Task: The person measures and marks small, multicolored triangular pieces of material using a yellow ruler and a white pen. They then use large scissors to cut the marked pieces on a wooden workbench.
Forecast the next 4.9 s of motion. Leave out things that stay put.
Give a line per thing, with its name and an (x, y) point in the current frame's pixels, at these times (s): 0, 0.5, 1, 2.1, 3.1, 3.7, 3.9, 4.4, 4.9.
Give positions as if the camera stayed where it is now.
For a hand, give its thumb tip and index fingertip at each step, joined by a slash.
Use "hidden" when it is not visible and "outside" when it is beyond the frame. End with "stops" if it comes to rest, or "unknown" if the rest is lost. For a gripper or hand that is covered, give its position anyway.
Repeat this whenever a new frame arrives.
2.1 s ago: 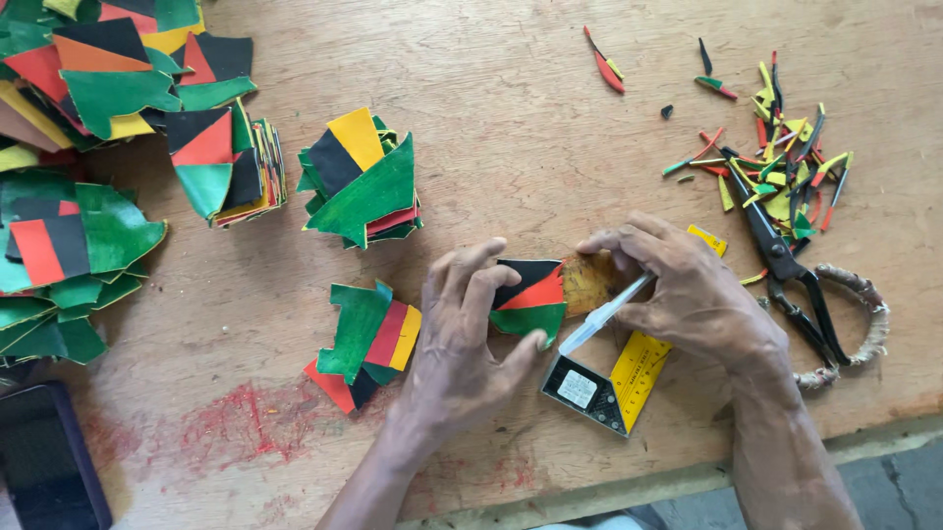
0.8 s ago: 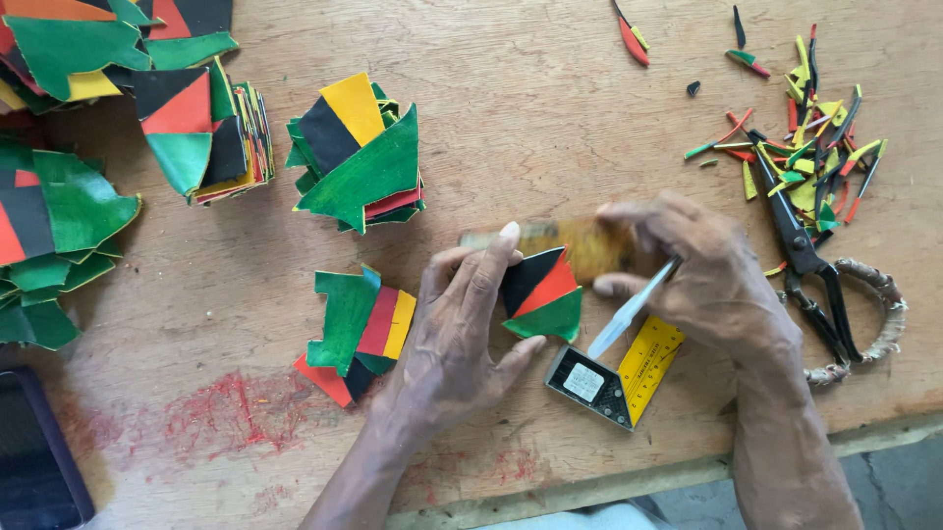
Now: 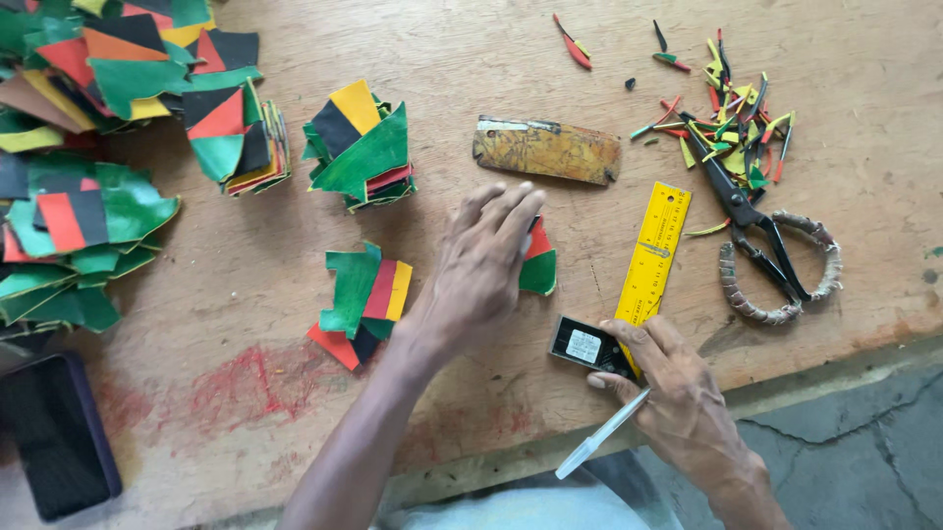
yellow try-square ruler: (645, 283) (583, 266) (539, 272) stops
white pen: (604, 433) (582, 465) (555, 456) (549, 447) (542, 440) stops
left hand: (524, 236)/(536, 192) (528, 288)/(519, 256) (517, 291)/(521, 244) (515, 286)/(512, 256) (513, 282)/(517, 236) (520, 276)/(520, 237) (514, 271)/(522, 235) (517, 272)/(522, 235) (542, 299)/(517, 236)
right hand: (592, 381)/(601, 321) (576, 386)/(563, 331) (541, 386)/(529, 334) (542, 398)/(533, 340) (540, 392)/(531, 334) (534, 395)/(523, 339) (531, 392)/(522, 339) (534, 392)/(526, 338) (533, 396)/(531, 345)

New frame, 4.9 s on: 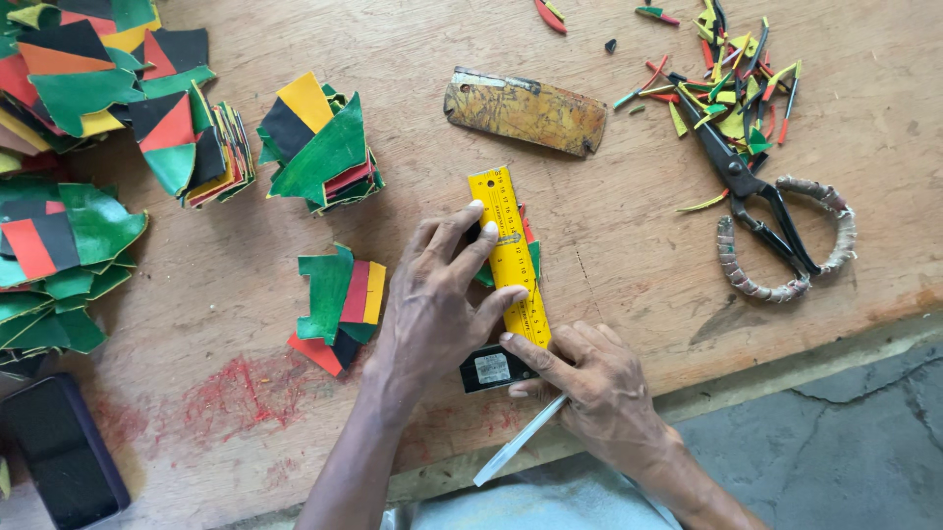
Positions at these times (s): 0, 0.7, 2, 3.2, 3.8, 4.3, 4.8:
black, red and green patchwork piece: (529, 246) (529, 246) (529, 246) (529, 246) (519, 302) (518, 302) (524, 263)
yellow try-square ruler: (514, 269) (512, 276) (519, 274) (518, 268) (652, 263) (651, 251) (641, 254)
white pen: (522, 439) (612, 210) (603, 240) (491, 389) (605, 351) (602, 364) (605, 352)
left hand: (520, 297)/(490, 232) (514, 299)/(498, 227) (518, 297)/(502, 226) (491, 263)/(475, 199) (472, 319)/(525, 261) (503, 344)/(530, 266) (521, 290)/(512, 220)
right hand: (517, 397)/(512, 345) (543, 210)/(548, 196) (535, 232)/(541, 222) (527, 397)/(508, 340) (602, 381)/(608, 314) (614, 371)/(611, 309) (603, 378)/(605, 304)

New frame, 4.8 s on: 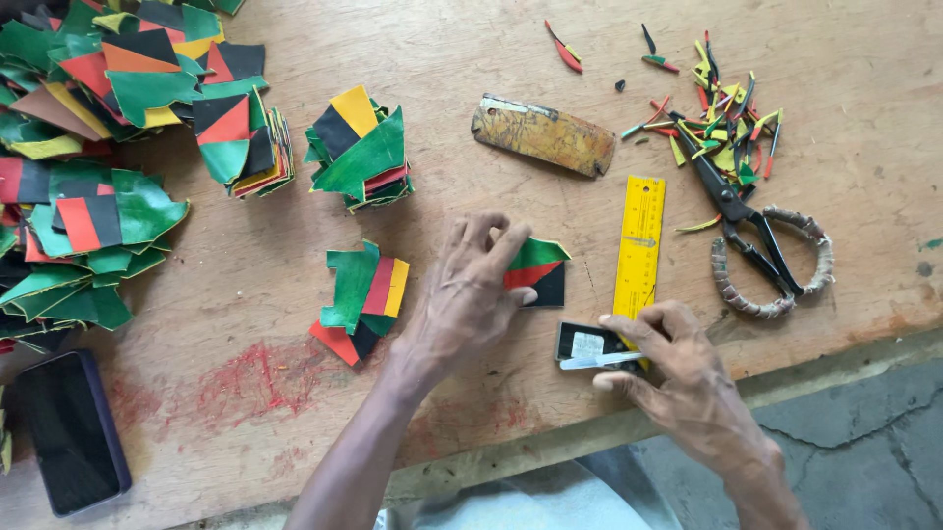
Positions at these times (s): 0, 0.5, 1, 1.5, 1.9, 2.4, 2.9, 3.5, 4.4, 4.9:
black, red and green patchwork piece: (532, 274) (541, 256) (508, 234) (509, 236) (508, 230) (509, 231) (510, 236) (527, 241) (539, 234) (541, 231)
worn brass-colored metal plate: (542, 135) (537, 179) (549, 244) (550, 248) (552, 250) (550, 252) (535, 146) stops
yellow try-square ruler: (637, 274) (628, 290) (628, 290) (628, 290) (628, 290) (628, 290) (628, 290) (615, 272) (533, 279) (535, 291)
white pen: (604, 359) (564, 155) (574, 232) (575, 245) (573, 248) (574, 240) (616, 217) (599, 436) (531, 430) (549, 445)
left hand: (530, 297)/(525, 232) (499, 223)/(491, 221) (517, 293)/(509, 231) (517, 286)/(514, 237) (517, 287)/(518, 229) (516, 288)/(520, 237) (520, 290)/(511, 229) (516, 288)/(519, 229) (511, 285)/(507, 224) (513, 285)/(511, 217)
right hand: (601, 383)/(604, 314) (577, 206)/(575, 149) (579, 269)/(559, 207) (576, 273)/(556, 211) (574, 274)/(555, 215) (573, 272)/(558, 215) (594, 240)/(597, 170) (607, 390)/(593, 340) (567, 393)/(530, 348) (584, 409)/(543, 360)

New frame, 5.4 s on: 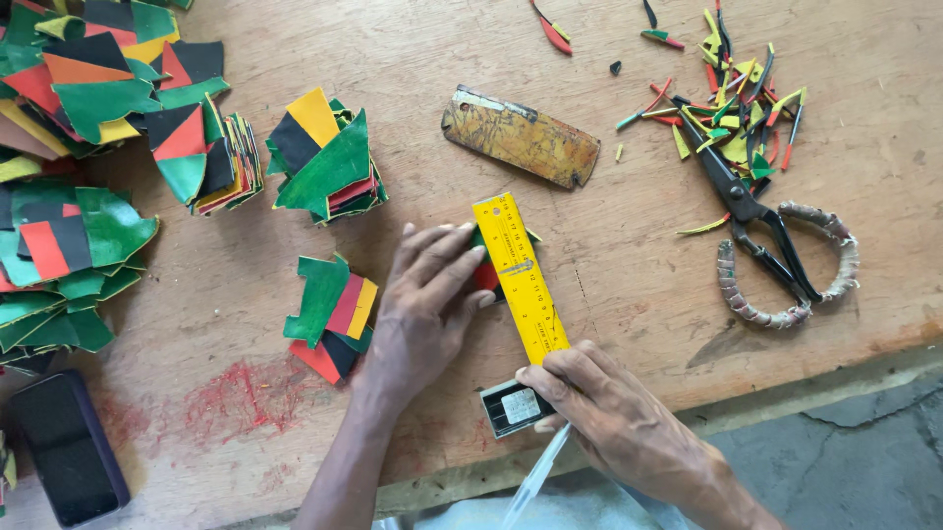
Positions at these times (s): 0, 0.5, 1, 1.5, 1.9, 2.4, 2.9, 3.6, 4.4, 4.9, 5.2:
black, red and green patchwork piece: (488, 271) (493, 274) (512, 267) (523, 256) stops
white pen: (536, 476) (506, 463) (490, 457) (492, 470) (489, 464) (493, 466) (496, 467) (498, 464) (648, 249) (623, 244) (616, 242)
left hand: (491, 298)/(484, 246) (485, 297)/(488, 232) (489, 294)/(507, 234) (492, 293)/(508, 240) (490, 294)/(508, 237) (492, 295)/(507, 238) (494, 294)/(505, 239) (516, 305)/(509, 241) (514, 311)/(514, 235) stops
right hand: (549, 423)/(522, 373) (543, 415)/(516, 367) (502, 418)/(500, 365) (515, 424)/(505, 371) (504, 434)/(502, 370) (509, 424)/(502, 372) (505, 428)/(502, 373) (513, 433)/(506, 372) (571, 246)/(563, 237) (549, 240)/(549, 229) (543, 241)/(544, 227)

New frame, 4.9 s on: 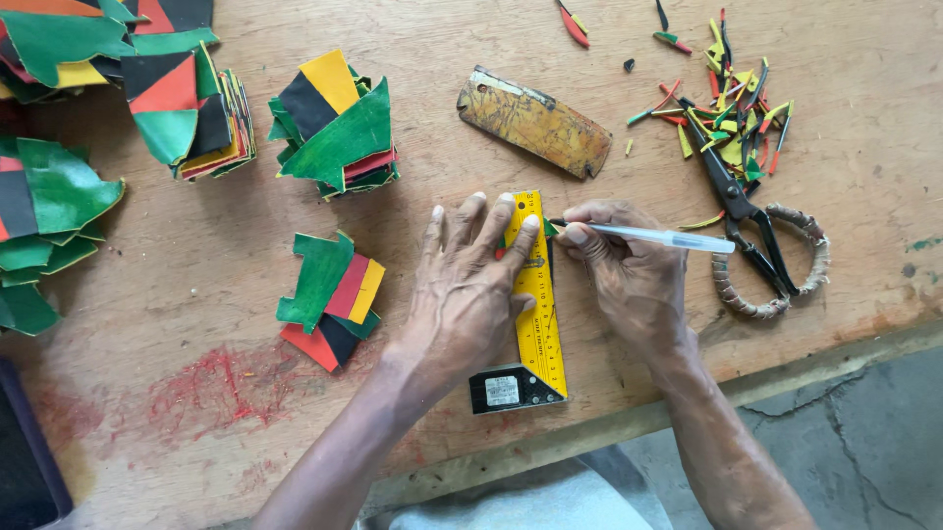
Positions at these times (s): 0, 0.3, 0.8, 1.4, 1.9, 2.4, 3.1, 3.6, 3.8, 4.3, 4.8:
black, red and green patchwork piece: (550, 236) (550, 236) (550, 236) (550, 236) (550, 236) (526, 232) (338, 115) stops
yellow try-square ruler: (536, 297) (537, 296) (535, 297) (539, 288) (646, 271) (633, 268) (629, 265) (632, 264) (641, 260) (612, 266) (523, 275)
white pen: (645, 236) (640, 233) (638, 287) (499, 406) (594, 384) (566, 347) (563, 333) (575, 317) (592, 325) (555, 398) (488, 414)
green piece with red and yellow stripes: (330, 281) (330, 281) (330, 281) (330, 281) (330, 281) (330, 281) (337, 283) (458, 277) (479, 251) (504, 247) (509, 241)
left hand: (527, 303)/(532, 218) (525, 302)/(531, 217) (527, 304)/(530, 218) (532, 308)/(520, 202) (497, 230)/(479, 175) (517, 237)/(501, 199) (334, 280)/(289, 235) (445, 268)/(440, 237) (473, 289)/(461, 200) (488, 299)/(477, 183) (493, 296)/(506, 217)
right hand: (570, 229)/(570, 218) (564, 230)/(566, 216) (562, 259)/(563, 245) (529, 432)/(526, 361) (589, 378)/(609, 325) (557, 360)/(581, 313) (554, 367)/(577, 311) (575, 373)/(590, 303) (594, 371)/(605, 308) (580, 391)/(578, 338) (526, 400)/(513, 349)

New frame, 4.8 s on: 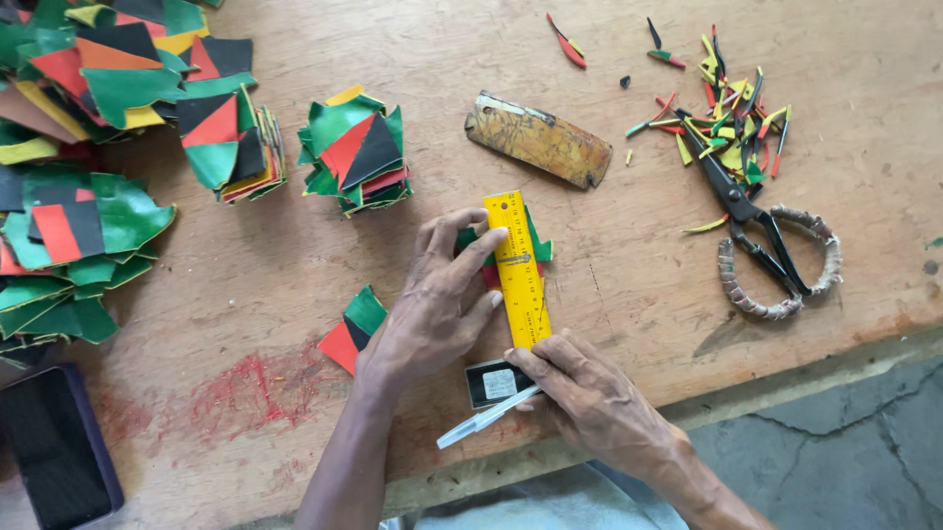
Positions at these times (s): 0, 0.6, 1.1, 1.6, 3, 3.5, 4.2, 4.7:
white pen: (491, 417) (484, 412) (485, 424) (487, 424) (485, 422) (512, 429) (603, 223) (599, 266)
left hand: (494, 305)/(504, 230) (495, 302)/(508, 228) (496, 301)/(497, 215) (498, 305)/(489, 210) (493, 305)/(506, 232) (518, 304)/(500, 237) stops
right hand: (528, 405)/(513, 354) (522, 402)/(509, 350) (538, 404)/(509, 355) (536, 403)/(511, 353) (533, 405)/(509, 351) (531, 387)/(514, 348) (541, 223)/(535, 212) (534, 256)/(531, 245)

